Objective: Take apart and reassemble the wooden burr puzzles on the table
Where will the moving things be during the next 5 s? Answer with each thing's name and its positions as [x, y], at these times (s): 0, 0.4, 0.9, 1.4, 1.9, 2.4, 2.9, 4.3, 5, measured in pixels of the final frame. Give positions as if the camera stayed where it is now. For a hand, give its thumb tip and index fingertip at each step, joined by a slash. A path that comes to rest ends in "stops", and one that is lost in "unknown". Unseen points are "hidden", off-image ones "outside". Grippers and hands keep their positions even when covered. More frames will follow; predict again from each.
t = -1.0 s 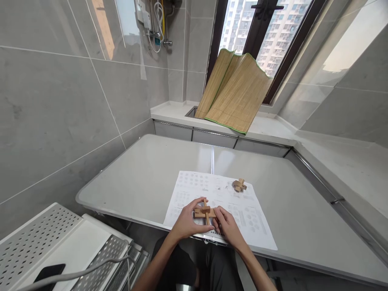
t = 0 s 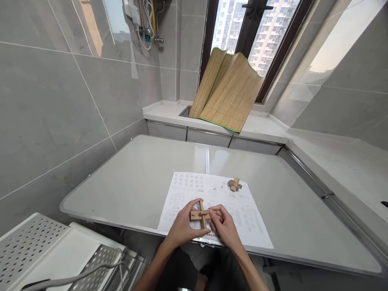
flat brown notched wooden slat: [203, 213] [204, 215] [201, 220] [185, 195] [179, 178] [177, 175] [176, 179] stops
flat brown notched wooden slat: [200, 215] [199, 216] [202, 210] [206, 202] [201, 205] [202, 205] [203, 207] [181, 197] [176, 196]
flat brown wooden slat with a closed slot: [203, 216] [204, 217] [205, 207] [208, 204] [203, 206] [203, 206] [203, 206] [199, 198] [178, 187]
left hand: [208, 231]/[203, 200] [212, 237]/[204, 200] [206, 222]/[204, 215] [185, 192]/[182, 192] [179, 175]/[175, 173] [176, 174]/[170, 174] [199, 198]/[196, 208] [172, 197]/[174, 206] [170, 189]/[167, 200]
right hand: [211, 211]/[210, 214] [212, 211]/[209, 215] [213, 209]/[212, 214] [216, 206]/[216, 209] [213, 207]/[211, 210] [213, 206]/[211, 209] [213, 210]/[210, 208] [200, 199]/[196, 197] [179, 185]/[177, 188]

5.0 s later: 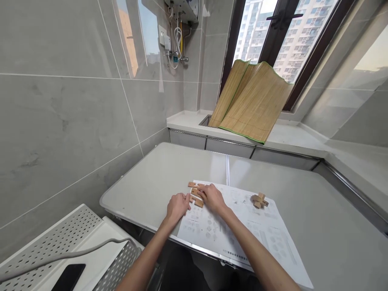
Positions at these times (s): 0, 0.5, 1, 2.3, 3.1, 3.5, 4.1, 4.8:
flat brown notched wooden slat: [196, 201] [198, 200] [197, 193] [195, 191] stops
pale notched wooden block: [259, 202] [259, 202] [259, 202] [259, 202] [259, 202] [257, 197] [240, 193] [242, 190]
pale notched wooden block: [258, 201] [258, 201] [258, 201] [258, 201] [258, 201] [255, 196] [238, 193] [240, 189]
pale notched wooden block: [261, 199] [261, 199] [261, 199] [261, 199] [261, 199] [259, 193] [243, 192] [242, 187]
left hand: [191, 194]/[188, 205] [203, 203]/[203, 195] [199, 196]/[199, 188] [188, 208]/[190, 202] [189, 208]/[191, 206] [190, 208]/[191, 207] [246, 197]/[242, 195] [245, 196]/[245, 184]
right hand: [199, 191]/[197, 194] [239, 213]/[237, 212] [271, 236]/[267, 234] [272, 236]/[267, 233] [270, 217]/[269, 216] [261, 196]/[265, 206] [248, 198]/[240, 204] [241, 193]/[241, 192]

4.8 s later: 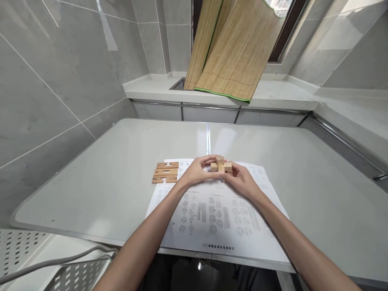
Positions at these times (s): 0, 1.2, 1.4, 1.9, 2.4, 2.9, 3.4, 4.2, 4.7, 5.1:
pale notched wooden block: [221, 167] [214, 179] [219, 181] [219, 181] [219, 181] [220, 178] [218, 181] [200, 189] [155, 196] [154, 193]
pale notched wooden block: [219, 167] [215, 162] [215, 160] [207, 172] [212, 187] [215, 177] [217, 185] [196, 194] [149, 201] [149, 200]
pale notched wooden block: [221, 163] [217, 160] [219, 156] [226, 156] [221, 165] [222, 170] [221, 178] [204, 188] [159, 193] [158, 190]
left hand: [224, 176]/[224, 159] [219, 169]/[219, 156] [219, 167]/[216, 154] [215, 182]/[203, 159] [220, 196]/[209, 177] [220, 184]/[213, 169] [231, 196]/[223, 175] [210, 201]/[200, 181] [164, 201]/[151, 188] [163, 195]/[148, 185]
right hand: [219, 172]/[220, 171] [217, 167]/[214, 165] [220, 164]/[216, 164] [227, 160]/[226, 163] [225, 170]/[228, 172] [227, 174]/[234, 175] [226, 175]/[229, 181] [225, 172]/[227, 184] stops

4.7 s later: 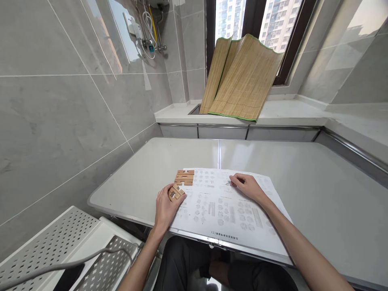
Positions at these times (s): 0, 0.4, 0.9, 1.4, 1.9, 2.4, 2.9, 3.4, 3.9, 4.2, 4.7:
left hand: [183, 195]/[174, 185] [183, 190]/[172, 182] [165, 194]/[165, 186] [163, 195]/[163, 190] [165, 197]/[161, 187] [164, 195]/[167, 193] [163, 196]/[167, 199] [164, 196]/[168, 198] [162, 199]/[166, 200] [163, 199]/[167, 200] [165, 197]/[169, 199]
right hand: [230, 177]/[234, 187] [230, 176]/[234, 187] [228, 182]/[232, 190] [258, 208]/[258, 213] [256, 211]/[256, 215] [256, 210]/[256, 215] [256, 209]/[256, 214] [256, 209]/[255, 213] [256, 210]/[255, 214] [258, 208]/[256, 213] [259, 209]/[258, 213]

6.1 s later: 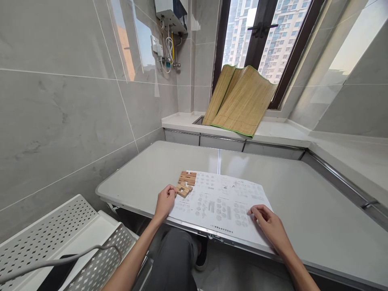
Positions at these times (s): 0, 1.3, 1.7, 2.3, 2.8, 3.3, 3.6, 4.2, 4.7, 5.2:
flat brown notched wooden slat: [189, 174] [193, 170] [193, 172] [204, 173] [232, 189] [230, 190] [230, 187] [227, 185] stops
flat brown notched wooden slat: [187, 182] [190, 180] [189, 181] [202, 182] [234, 203] [233, 204] [233, 206] [236, 204] [250, 194] [249, 195]
flat brown wooden slat with a closed slot: [188, 178] [192, 175] [191, 176] [204, 178] [232, 195] [231, 197] [231, 196] [231, 196] [234, 196] [235, 191]
left hand: [173, 192]/[175, 195] [188, 176]/[186, 175] [186, 181]/[190, 174] [202, 184]/[200, 176] [233, 199]/[226, 192] [227, 189]/[220, 192] [223, 187]/[221, 192] [220, 187]/[220, 186] [233, 197]/[229, 197] [239, 190]/[240, 193]
right hand: [253, 209]/[252, 214] [253, 209]/[253, 216] [253, 207]/[252, 214] [253, 205]/[252, 212] [253, 204]/[252, 210] [243, 209]/[241, 201] [241, 209]/[240, 204] [244, 208]/[245, 207] [257, 200]/[257, 201] [256, 200]/[251, 199]

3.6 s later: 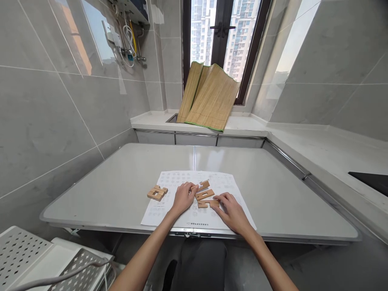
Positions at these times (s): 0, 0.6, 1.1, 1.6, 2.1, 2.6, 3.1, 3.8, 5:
flat brown notched wooden slat: [208, 204] [211, 201] [222, 189] [221, 190] stops
flat brown wooden slat with a closed slot: [205, 195] [205, 195] [208, 193] [207, 189] [210, 183] [211, 182] [212, 184] [216, 188] [222, 195]
left hand: [197, 186]/[196, 192] [195, 187]/[195, 186] [207, 195]/[204, 195] [211, 187]/[213, 190] [209, 187]/[212, 182] [210, 189]/[212, 181] [210, 192]/[214, 182] [213, 196]/[218, 184] [216, 202]/[223, 197]
right hand: [215, 205]/[214, 200] [217, 203]/[218, 202] [227, 194]/[228, 194] [226, 194]/[223, 194] [224, 195]/[219, 196] [224, 195]/[220, 196] [225, 195]/[222, 194] [225, 195]/[224, 196] [224, 197]/[221, 198]

